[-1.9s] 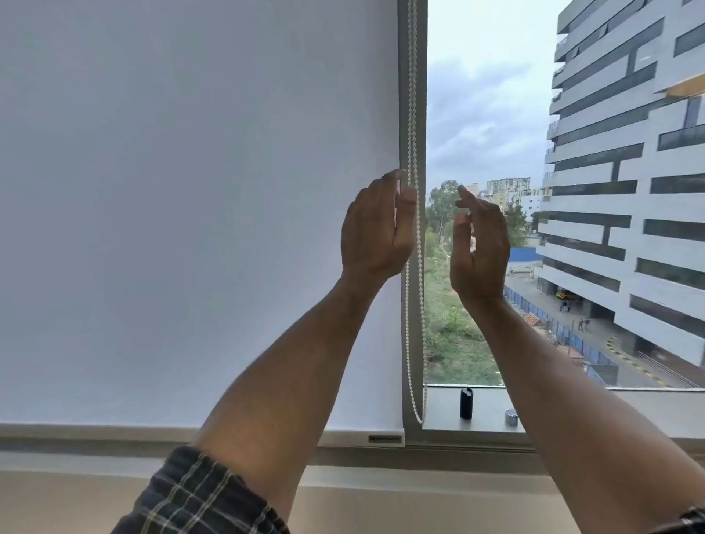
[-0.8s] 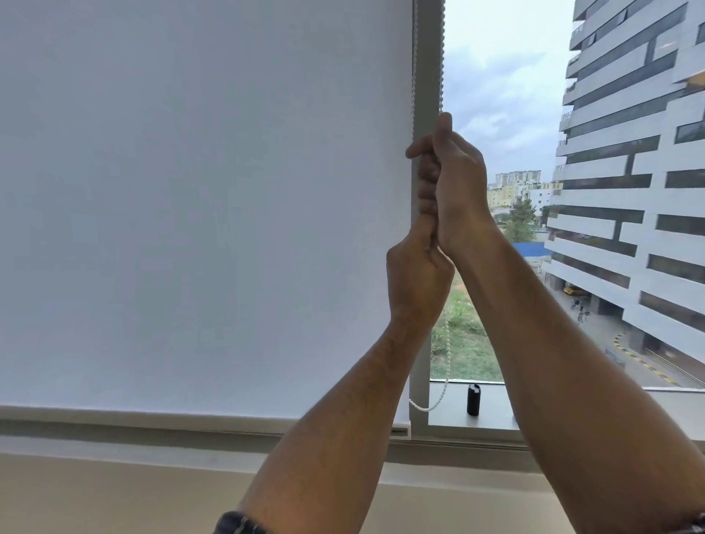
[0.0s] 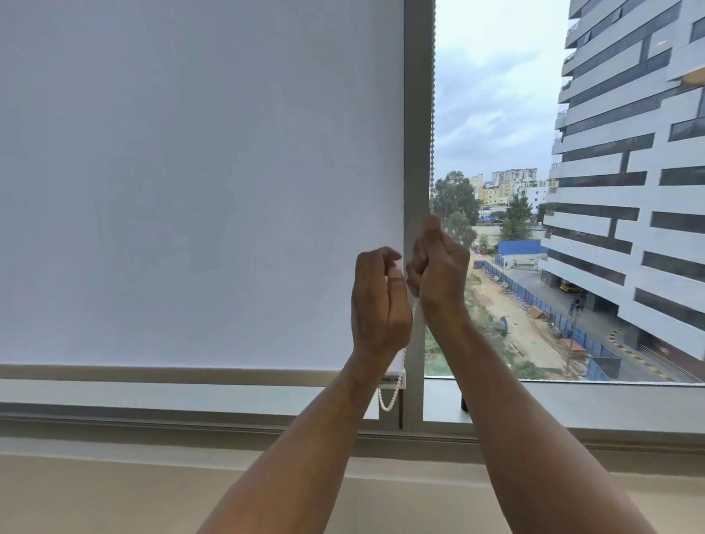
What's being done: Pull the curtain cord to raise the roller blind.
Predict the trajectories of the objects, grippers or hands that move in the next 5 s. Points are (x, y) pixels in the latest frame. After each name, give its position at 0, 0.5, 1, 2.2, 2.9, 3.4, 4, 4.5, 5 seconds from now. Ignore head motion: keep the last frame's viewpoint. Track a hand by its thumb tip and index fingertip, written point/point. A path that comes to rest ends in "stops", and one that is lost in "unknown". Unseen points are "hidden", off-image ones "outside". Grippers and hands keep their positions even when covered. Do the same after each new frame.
white beaded cord loop: (431, 209) (408, 194) (407, 209) (393, 207) (403, 210) (392, 210) (394, 201) (394, 208) (391, 197)
grey roller blind: (202, 189) (201, 172) (200, 153) (204, 123) (208, 98) (204, 72) (202, 46) (128, 25) outside
left hand: (391, 265)/(398, 260) (406, 165)/(426, 221) (406, 257)/(422, 302) (384, 191)/(409, 238) (401, 312)/(401, 350) (363, 318)/(384, 327) (393, 209)/(403, 261) (392, 287)/(395, 334) (370, 310)/(390, 329)
right hand: (426, 222)/(420, 263) (391, 298)/(388, 327) (435, 225)/(417, 222) (382, 319)/(381, 349) (402, 210)/(374, 222) (387, 255)/(384, 290) (379, 321)/(368, 338) (410, 206)/(383, 211) (386, 216)/(379, 253)

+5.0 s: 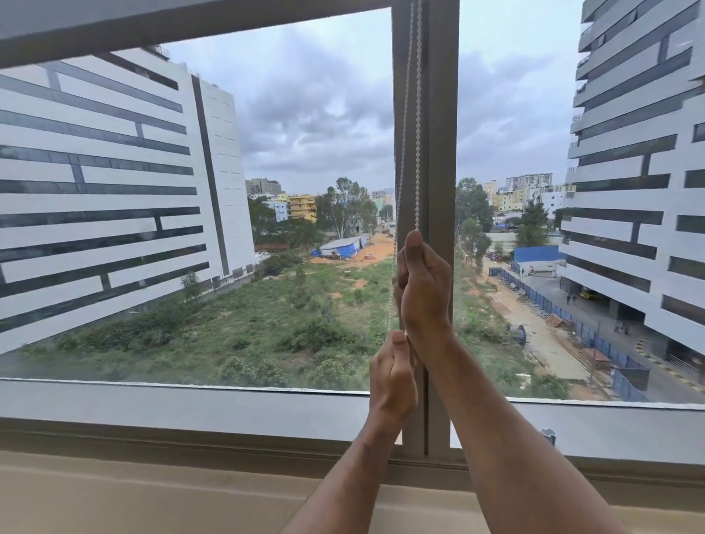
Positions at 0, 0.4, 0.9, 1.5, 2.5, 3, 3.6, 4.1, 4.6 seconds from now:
white beaded cord loop: (418, 215) (415, 222) (411, 216) (437, 216) (428, 216) (422, 215) (421, 217) (418, 218) (431, 220)
grey roller blind: (154, 22) (22, 24) hidden hidden hidden hidden hidden hidden hidden
left hand: (394, 330)/(415, 351) (393, 221)/(414, 240) (411, 215)/(423, 276) (444, 354)/(446, 381) (431, 242)/(442, 295) (428, 338)/(433, 380) (401, 290)/(425, 308) (417, 237)/(430, 289) (441, 347)/(441, 374)
right hand: (411, 233)/(405, 273) (407, 298)/(396, 325) (434, 313)/(408, 326) (432, 235)/(417, 271) (431, 348)/(412, 364) (425, 230)/(406, 251) (414, 304)/(402, 319) (429, 325)/(410, 333) (428, 225)/(410, 255)

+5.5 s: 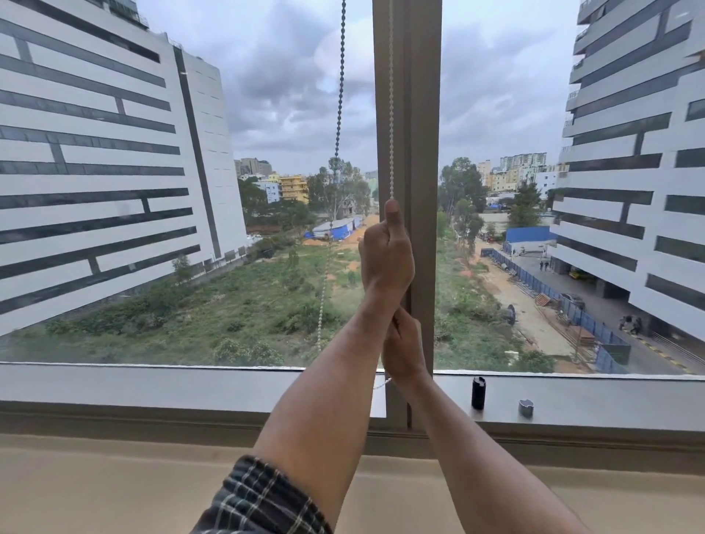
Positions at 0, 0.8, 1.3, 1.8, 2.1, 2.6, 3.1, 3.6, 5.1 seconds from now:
white beaded cord loop: (392, 198) (392, 211) (395, 208) (396, 202) (397, 204) (408, 196) (391, 201) (398, 203) (405, 205)
left hand: (393, 201)/(405, 257) (400, 333)/(408, 357) (385, 217)/(398, 229) (394, 207)/(402, 259) (397, 263)/(416, 308) (394, 296)/(416, 320) (392, 205)/(418, 230) (397, 243)/(424, 273) (404, 302)/(416, 331)
right hand: (383, 310)/(369, 321) (390, 220)/(389, 254) (387, 285)/(376, 294) (401, 302)/(381, 308) (423, 213)/(404, 214) (405, 200)/(400, 240) (382, 312)/(380, 324) (422, 255)/(409, 257) (400, 190)/(396, 227)

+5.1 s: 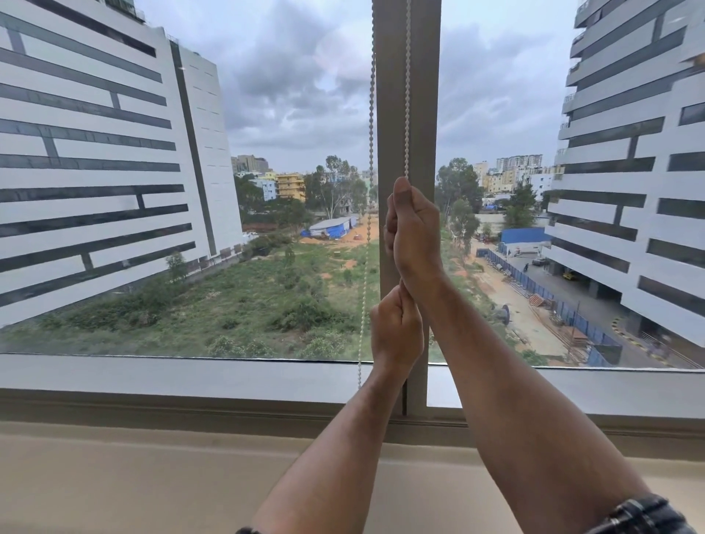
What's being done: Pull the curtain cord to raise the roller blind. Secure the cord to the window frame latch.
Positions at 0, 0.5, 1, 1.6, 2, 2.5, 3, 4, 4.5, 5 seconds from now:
white beaded cord loop: (404, 198) (412, 228) (431, 258) (462, 285) (462, 285) (462, 285) (462, 285) (392, 294) (408, 291) (405, 291)
black cord weight: (473, 378) (473, 378) (473, 378) (473, 378) (475, 373) (475, 374) (465, 389) (395, 418) (370, 397) (387, 393)
left hand: (402, 292)/(413, 319) (408, 323)/(421, 341) (443, 365)/(444, 349) (475, 386)/(469, 365) (482, 375)/(459, 352) (480, 386)/(477, 375) (472, 395)/(464, 377) (404, 427)/(402, 422) (386, 404)/(376, 389) (396, 398)/(378, 367)
right hand: (400, 183)/(396, 219) (408, 236)/(387, 257) (436, 296)/(413, 308) (498, 356)/(501, 349) (493, 377)/(502, 368) (516, 390)/(513, 389) (490, 355)/(481, 367) (387, 389)/(385, 394) (388, 379)/(381, 376) (397, 371)/(398, 373)

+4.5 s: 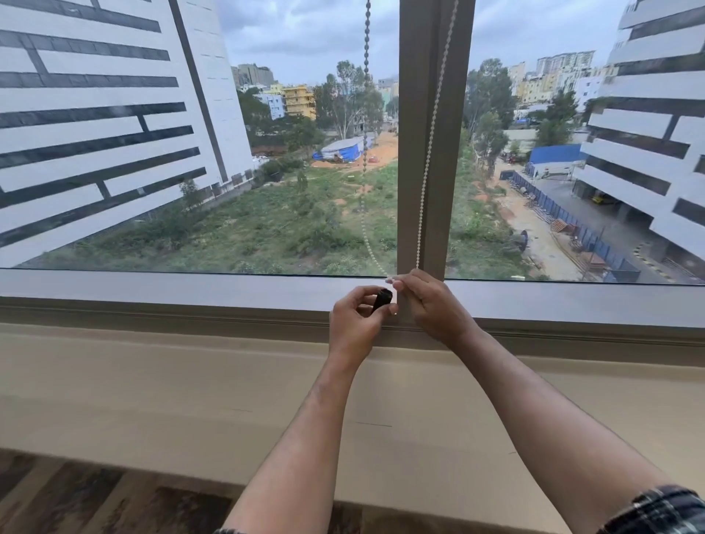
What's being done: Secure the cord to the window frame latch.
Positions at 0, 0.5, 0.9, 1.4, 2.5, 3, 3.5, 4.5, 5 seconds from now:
white beaded cord loop: (424, 193) (421, 192) (422, 185) (464, 183) (471, 195) (477, 193) (478, 194) (489, 193) (406, 185)
black cord weight: (381, 299) (397, 295) (398, 293) (396, 291) (393, 286) (393, 289) (393, 292) (390, 296) (398, 322)
small clear plastic clip: hidden hidden hidden (442, 261) (411, 267) (405, 268) (407, 276) (403, 273) (405, 302)
left hand: (397, 308)/(388, 294) (408, 303)/(390, 273) (406, 298)/(401, 273) (409, 295)/(398, 274) (404, 288)/(397, 269) (408, 290)/(397, 272) (407, 293)/(397, 275) (401, 296)/(384, 277) (399, 321)/(402, 310)
right hand: (400, 286)/(393, 284) (409, 278)/(410, 280) (416, 275)/(420, 286) (418, 251)/(419, 268) (403, 286)/(402, 263) (404, 279)/(401, 262) (407, 289)/(408, 271) (400, 280)/(407, 281) (399, 314)/(407, 300)

